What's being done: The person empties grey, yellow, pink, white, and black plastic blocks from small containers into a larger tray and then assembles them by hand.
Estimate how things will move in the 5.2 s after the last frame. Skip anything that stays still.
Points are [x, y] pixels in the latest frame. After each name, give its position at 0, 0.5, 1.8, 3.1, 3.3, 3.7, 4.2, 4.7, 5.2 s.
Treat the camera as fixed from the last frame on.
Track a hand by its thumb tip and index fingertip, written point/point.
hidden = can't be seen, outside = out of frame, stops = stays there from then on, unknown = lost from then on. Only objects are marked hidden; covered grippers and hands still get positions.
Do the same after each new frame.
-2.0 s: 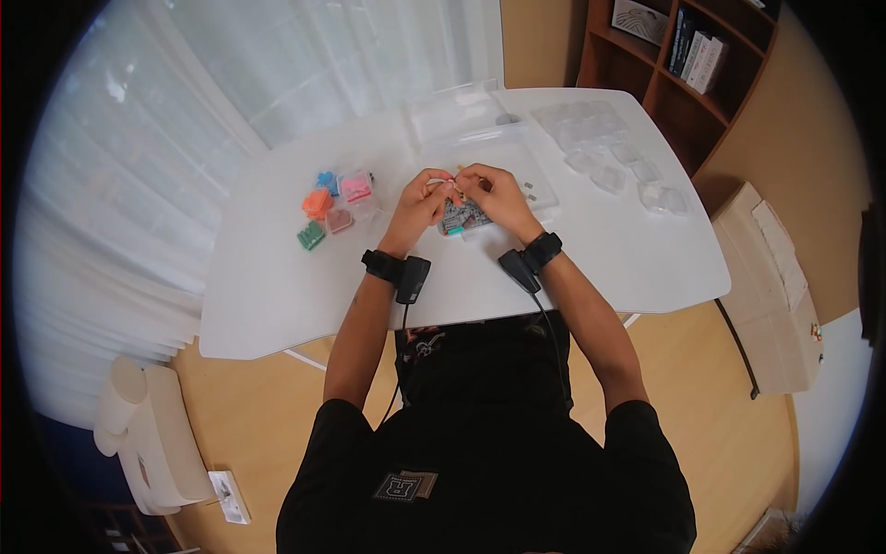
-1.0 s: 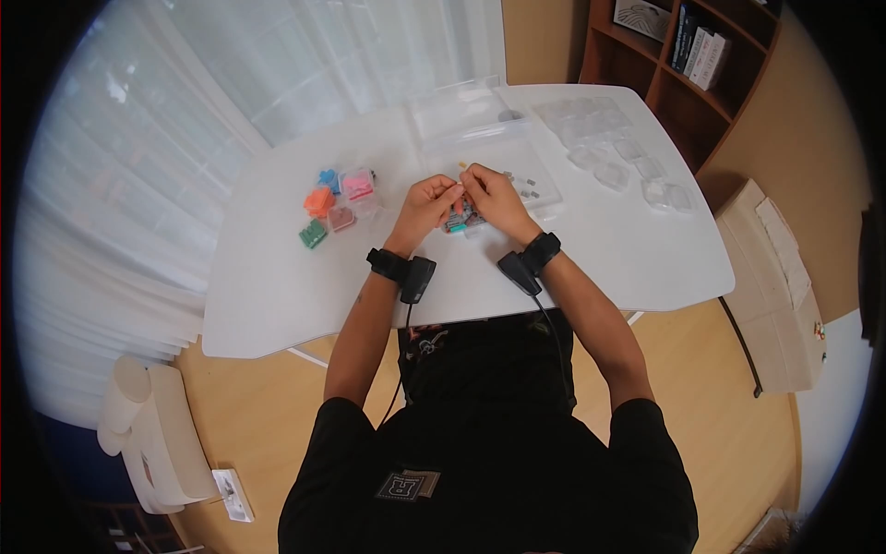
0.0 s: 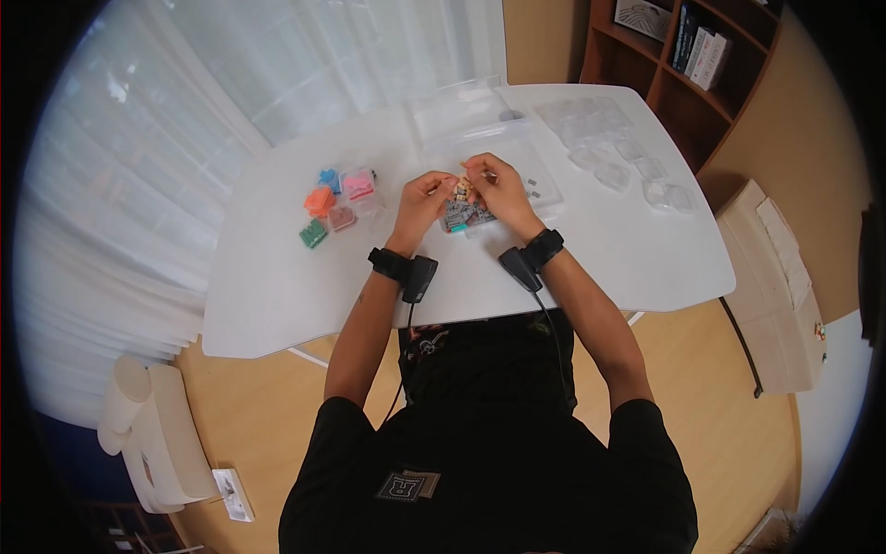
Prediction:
left hand: [452, 179]/[458, 182] [450, 179]/[459, 197] [445, 179]/[448, 198] [436, 191]/[447, 181] [435, 171]/[446, 168] [434, 166]/[449, 160] [456, 183]/[462, 182] [457, 187]/[463, 190] [461, 190]/[463, 188]
right hand: [472, 173]/[466, 171] [456, 192]/[459, 186] [458, 184]/[458, 192] [464, 168]/[466, 165] [465, 168]/[467, 162] [444, 213]/[449, 197] [459, 179]/[469, 179] [461, 176]/[471, 188] [461, 174]/[472, 189]

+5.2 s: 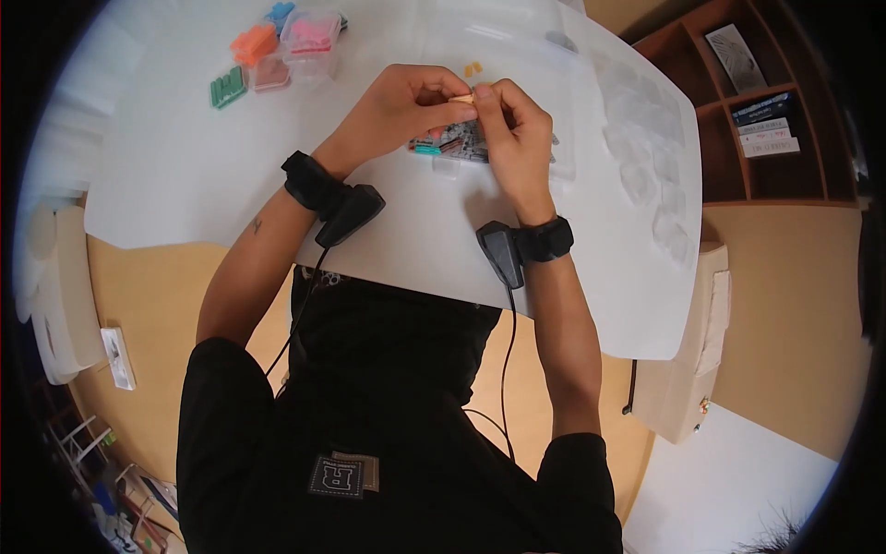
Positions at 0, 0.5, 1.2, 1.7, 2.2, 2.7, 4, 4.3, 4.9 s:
small yellow block piece: [464, 98] [467, 101] [450, 93] [473, 96] [474, 92] [467, 85] stops
left hand: [468, 110]/[470, 107] [461, 108]/[466, 107] [454, 102]/[468, 70] [464, 96]/[473, 100] [473, 102]/[476, 105] [465, 97]/[476, 108] [461, 88]/[468, 86] [462, 82]/[471, 86] [463, 82]/[466, 96]
right hand: [481, 88]/[482, 115] [478, 94]/[480, 112] [460, 99]/[465, 90] [484, 86]/[478, 98] [486, 85]/[482, 95] [472, 86]/[468, 85] [475, 84]/[481, 84] [469, 90]/[475, 76] [468, 94]/[469, 74]

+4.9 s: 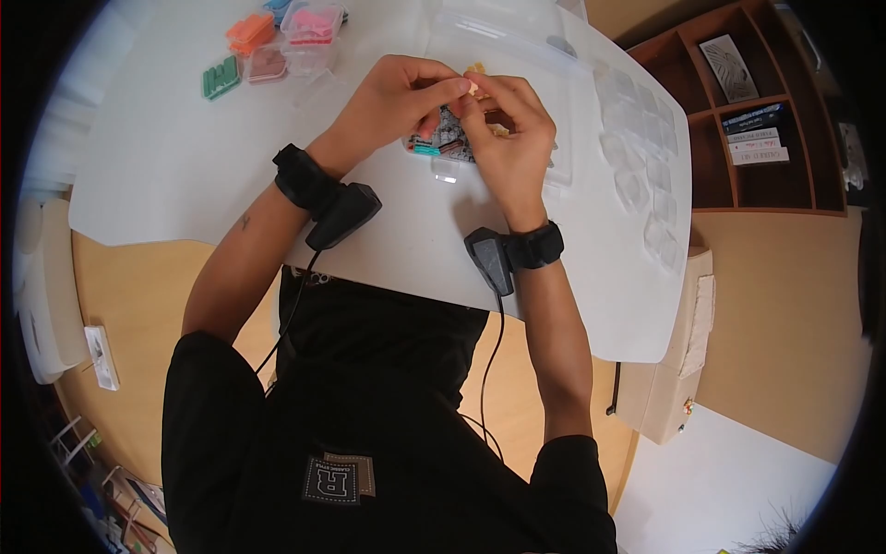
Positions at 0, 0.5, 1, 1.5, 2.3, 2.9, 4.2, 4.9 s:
left hand: [464, 85]/[466, 98] [465, 86]/[468, 97] [463, 86]/[463, 96] [459, 89]/[465, 90] [455, 79]/[459, 89] [458, 88]/[463, 92] [458, 88]/[451, 90] [464, 104]/[474, 96]
right hand: [468, 97]/[471, 77] [467, 99]/[470, 78] [464, 98]/[469, 77] [469, 94]/[470, 76] [469, 92]/[473, 81] [470, 94]/[472, 84] [495, 100]/[495, 80] [481, 107]/[481, 100]

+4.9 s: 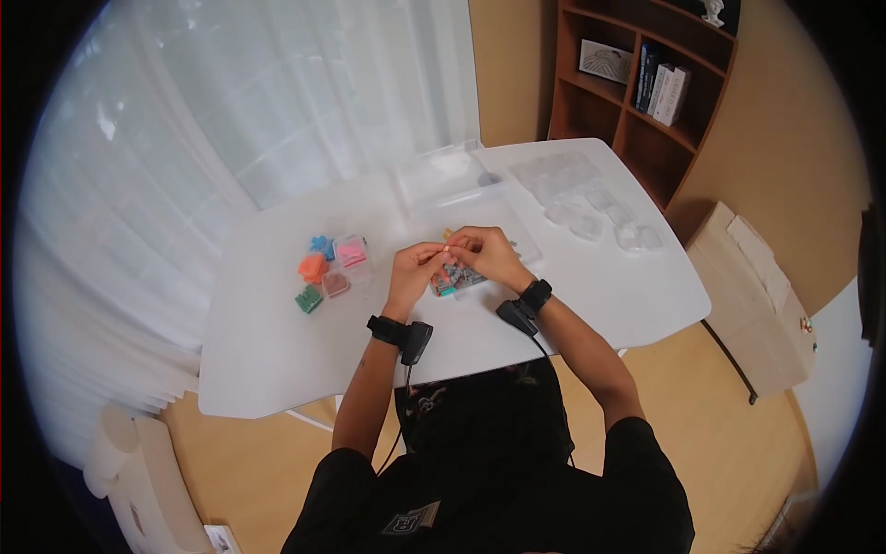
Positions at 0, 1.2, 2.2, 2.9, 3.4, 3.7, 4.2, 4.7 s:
small clear lidded container: [349, 251] [349, 251] [349, 251] [349, 251] [386, 207] [450, 232] [453, 236] [461, 245]
pink block stack: [349, 249] [349, 249] [349, 249] [349, 249] [386, 204] [449, 234] [450, 238] [464, 245]
left hand: [445, 254]/[449, 248] [440, 249]/[442, 236] [359, 281]/[357, 279] [347, 251]/[329, 233] [398, 211]/[388, 203] [453, 239]/[448, 217] [458, 252]/[446, 223] [468, 260]/[464, 231]
right hand: [450, 250]/[450, 247] [466, 230]/[459, 224] [475, 228]/[468, 226] [475, 230]/[466, 230] [464, 236]/[461, 227] [458, 246]/[458, 214] [456, 251]/[454, 216] [469, 225]/[469, 226]

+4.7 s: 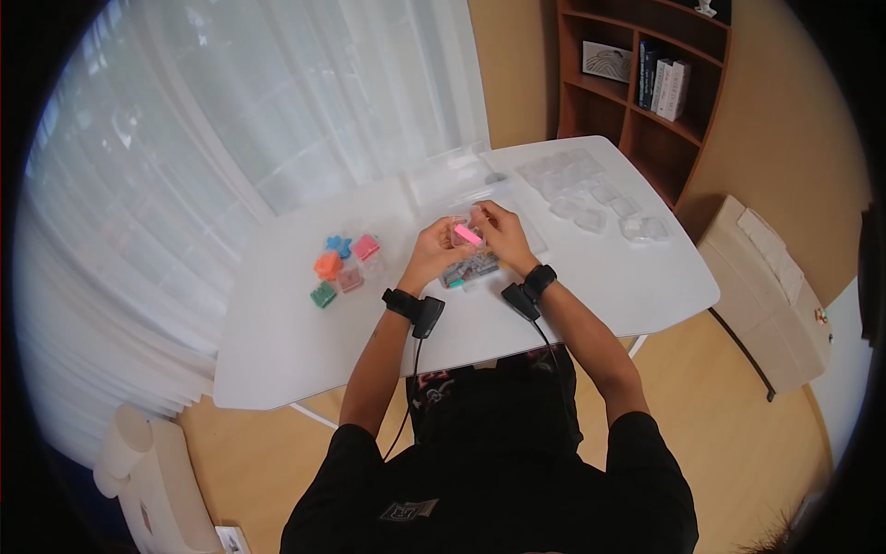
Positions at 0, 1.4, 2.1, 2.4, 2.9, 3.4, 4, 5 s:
small clear lidded container: [465, 235] [434, 228] [411, 239] [408, 233] [398, 282] [403, 283] [529, 217] [573, 246]
pink block stack: [468, 235] [470, 229] [475, 229] [473, 231] [472, 233] [473, 235] [584, 175] [443, 229]
left hand: [472, 249]/[468, 223] [452, 231]/[434, 208] [418, 231]/[405, 226] [419, 229]/[403, 228] [414, 298]/[387, 274] [419, 299]/[398, 274] [530, 232]/[529, 210] [445, 221]/[447, 215]
right hand: [471, 216]/[473, 218] [473, 231]/[466, 222] [477, 224]/[476, 217] [476, 223]/[479, 220] [474, 223]/[477, 221] [473, 224]/[475, 222] [593, 172]/[594, 167] [450, 214]/[453, 215]

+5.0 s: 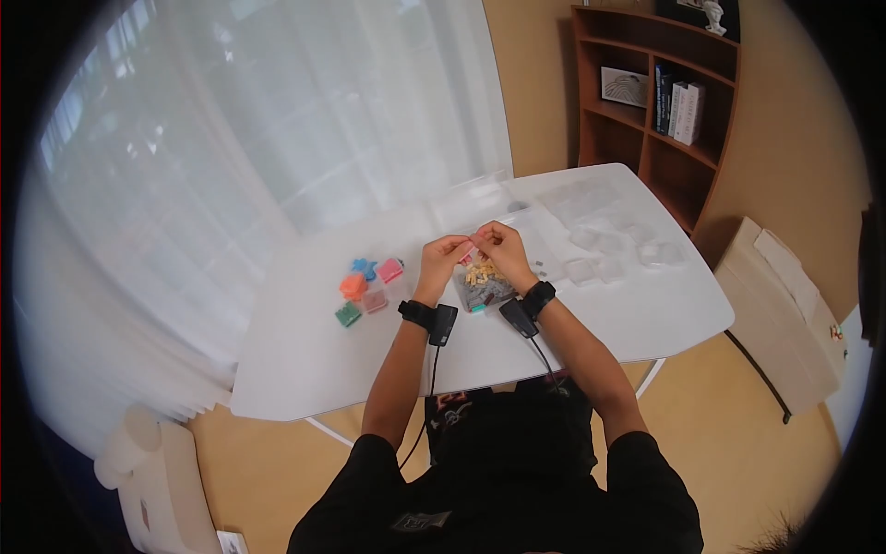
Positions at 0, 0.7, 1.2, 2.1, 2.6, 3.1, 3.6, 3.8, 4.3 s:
left hand: [470, 244]/[472, 239] [477, 253]/[483, 255] [479, 254]/[481, 244] [482, 256]/[480, 251] [482, 256]/[478, 254] [477, 249]/[477, 244] [477, 249]/[477, 244] [474, 247]/[475, 239] [479, 250]/[486, 250]
right hand: [475, 237]/[478, 238] [485, 245]/[484, 252] [484, 249]/[483, 242] [485, 250]/[483, 250] [485, 247]/[481, 250] [490, 242]/[488, 241] [492, 241]/[489, 238] [485, 251]/[483, 242] [486, 249]/[487, 246]

